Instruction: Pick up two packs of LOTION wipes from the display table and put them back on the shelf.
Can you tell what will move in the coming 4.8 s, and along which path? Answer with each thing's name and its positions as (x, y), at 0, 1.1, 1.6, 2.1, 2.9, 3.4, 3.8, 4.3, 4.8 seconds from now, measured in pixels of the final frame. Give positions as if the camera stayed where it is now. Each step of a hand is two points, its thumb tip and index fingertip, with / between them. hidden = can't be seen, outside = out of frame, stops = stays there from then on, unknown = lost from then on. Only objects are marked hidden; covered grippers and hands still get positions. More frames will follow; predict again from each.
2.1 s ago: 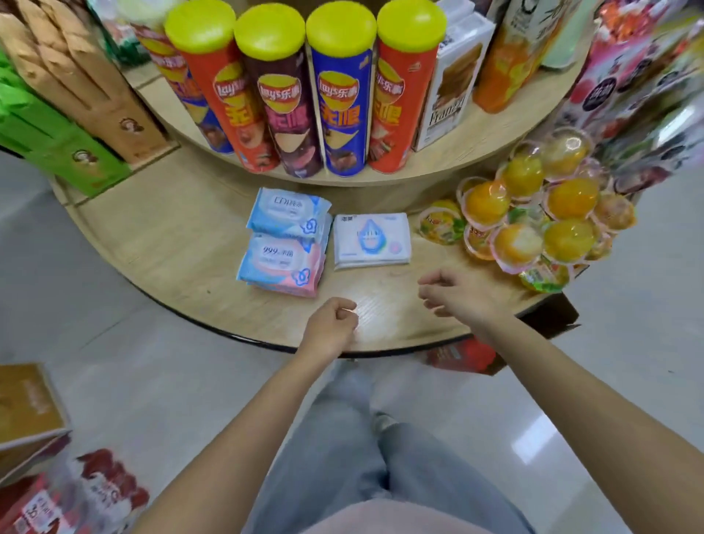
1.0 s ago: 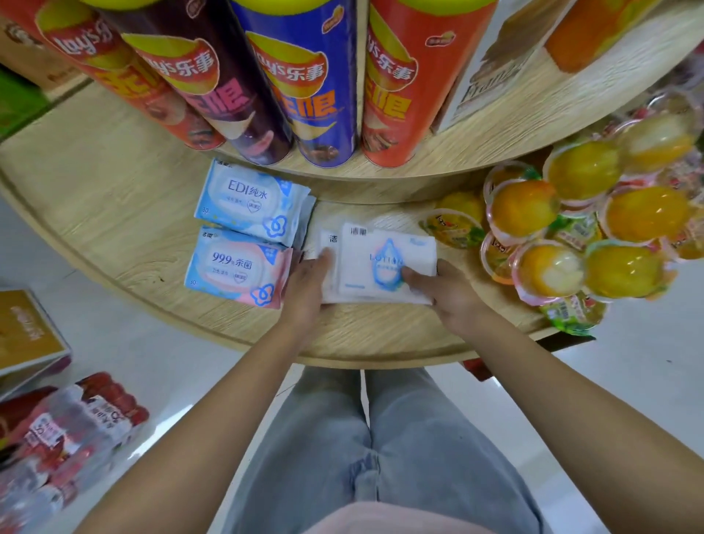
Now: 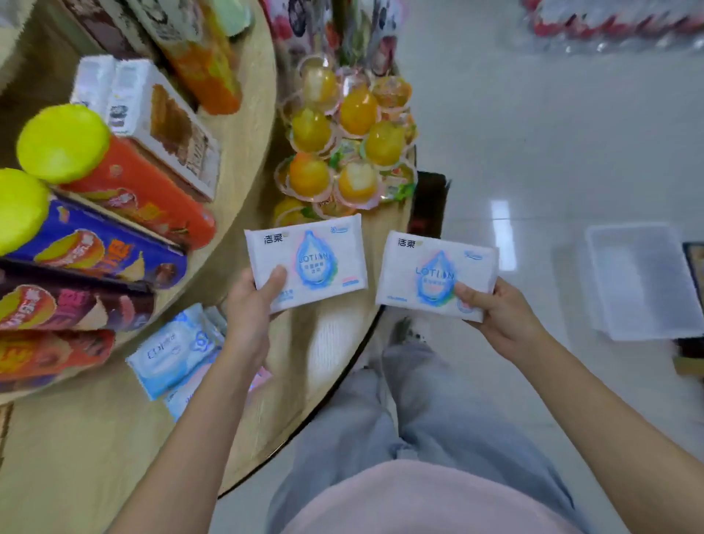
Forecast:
white LOTION wipes pack: (437, 275) outside hidden hidden hidden hidden hidden hidden hidden
white LOTION wipes pack: (307, 262) outside outside hidden hidden hidden hidden hidden hidden
left hand: (285, 270)/(285, 260) outside outside unknown
right hand: (453, 287)/(453, 270) outside unknown

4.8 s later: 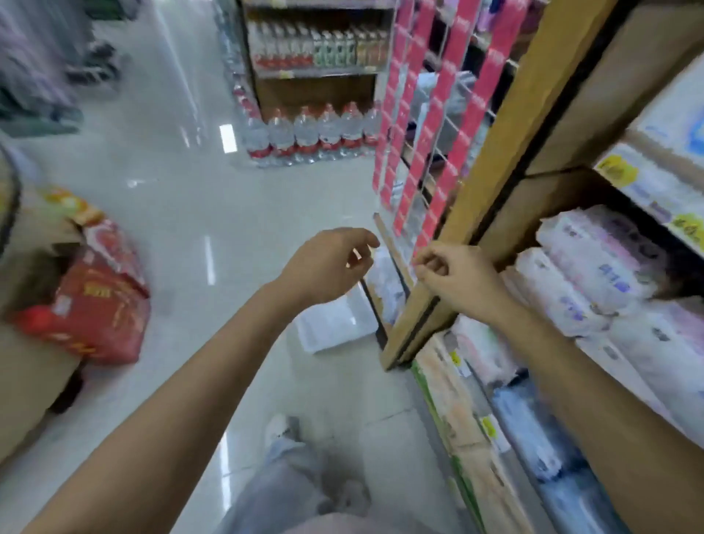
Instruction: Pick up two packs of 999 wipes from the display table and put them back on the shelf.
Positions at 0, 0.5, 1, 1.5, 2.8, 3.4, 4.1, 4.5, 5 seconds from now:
left hand: (369, 255)/(380, 245) outside outside outside outside outside outside outside outside/(28, 457)
right hand: (419, 266)/(416, 268) (3, 386)/(6, 388) outside outside outside outside outside outside outside

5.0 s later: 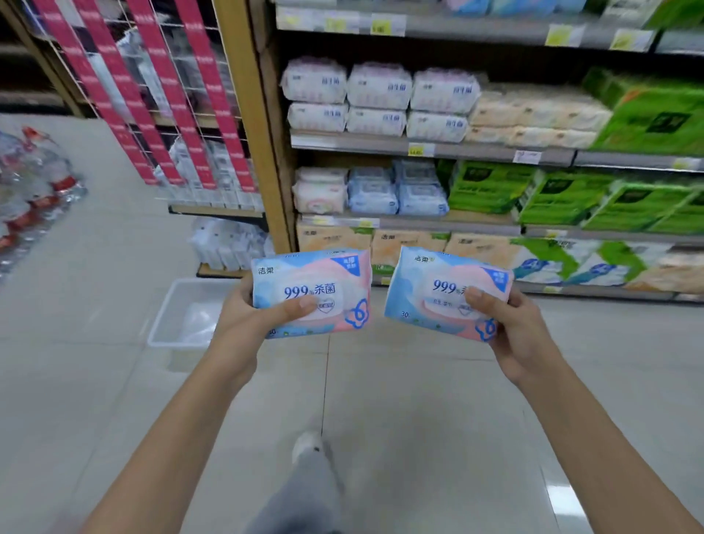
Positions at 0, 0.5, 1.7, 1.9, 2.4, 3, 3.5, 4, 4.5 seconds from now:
pink and blue 999 wipes pack: (449, 293) (438, 89) outside outside outside outside outside outside outside
pink and blue 999 wipes pack: (311, 293) (338, 64) outside outside outside stops
left hand: (311, 314)/(299, 278) (342, 53)/(329, 59) outside outside outside outside outside outside outside
right hand: (471, 306)/(457, 279) (454, 73)/(452, 83) outside outside outside outside outside outside outside

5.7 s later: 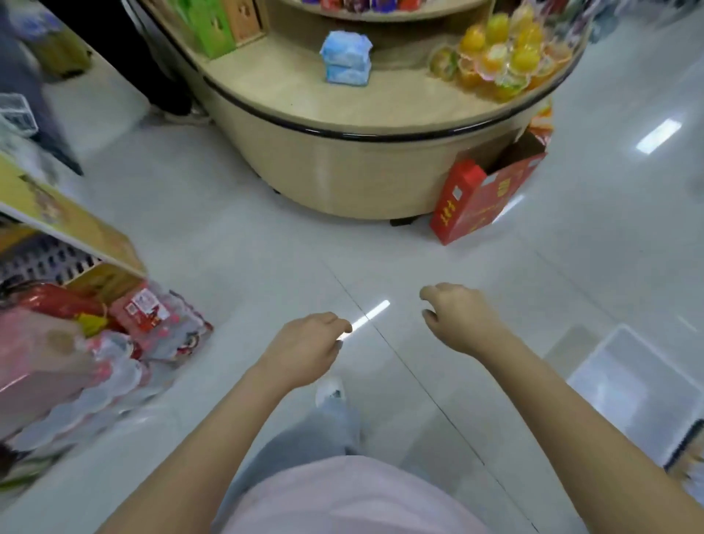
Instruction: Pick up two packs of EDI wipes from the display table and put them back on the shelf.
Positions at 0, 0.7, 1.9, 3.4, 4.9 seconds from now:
blue EDI wipes pack: (345, 47) (345, 47) (343, 44) (319, 24) outside
blue EDI wipes pack: (348, 74) (348, 74) hidden (370, 63) outside
left hand: (340, 324)/(352, 312) (332, 117)/(338, 116) (341, 39)/(339, 48) (322, 27)/(325, 32) outside
right hand: (427, 300)/(426, 293) (406, 142)/(405, 145) (366, 51)/(360, 67) (360, 61)/(386, 56) outside

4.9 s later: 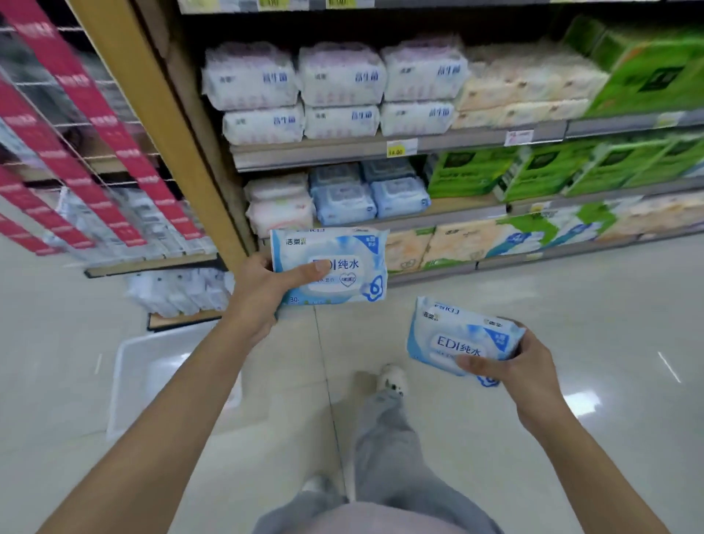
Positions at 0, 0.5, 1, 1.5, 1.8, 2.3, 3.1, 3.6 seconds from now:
blue EDI wipes pack: (329, 266) (339, 113) outside outside outside outside stops
blue EDI wipes pack: (464, 341) (450, 105) outside outside outside outside outside outside
left hand: (333, 277)/(320, 252) (340, 113)/(324, 98) outside outside outside outside outside outside
right hand: (458, 366)/(479, 328) (448, 113)/(455, 97) outside outside outside outside outside outside

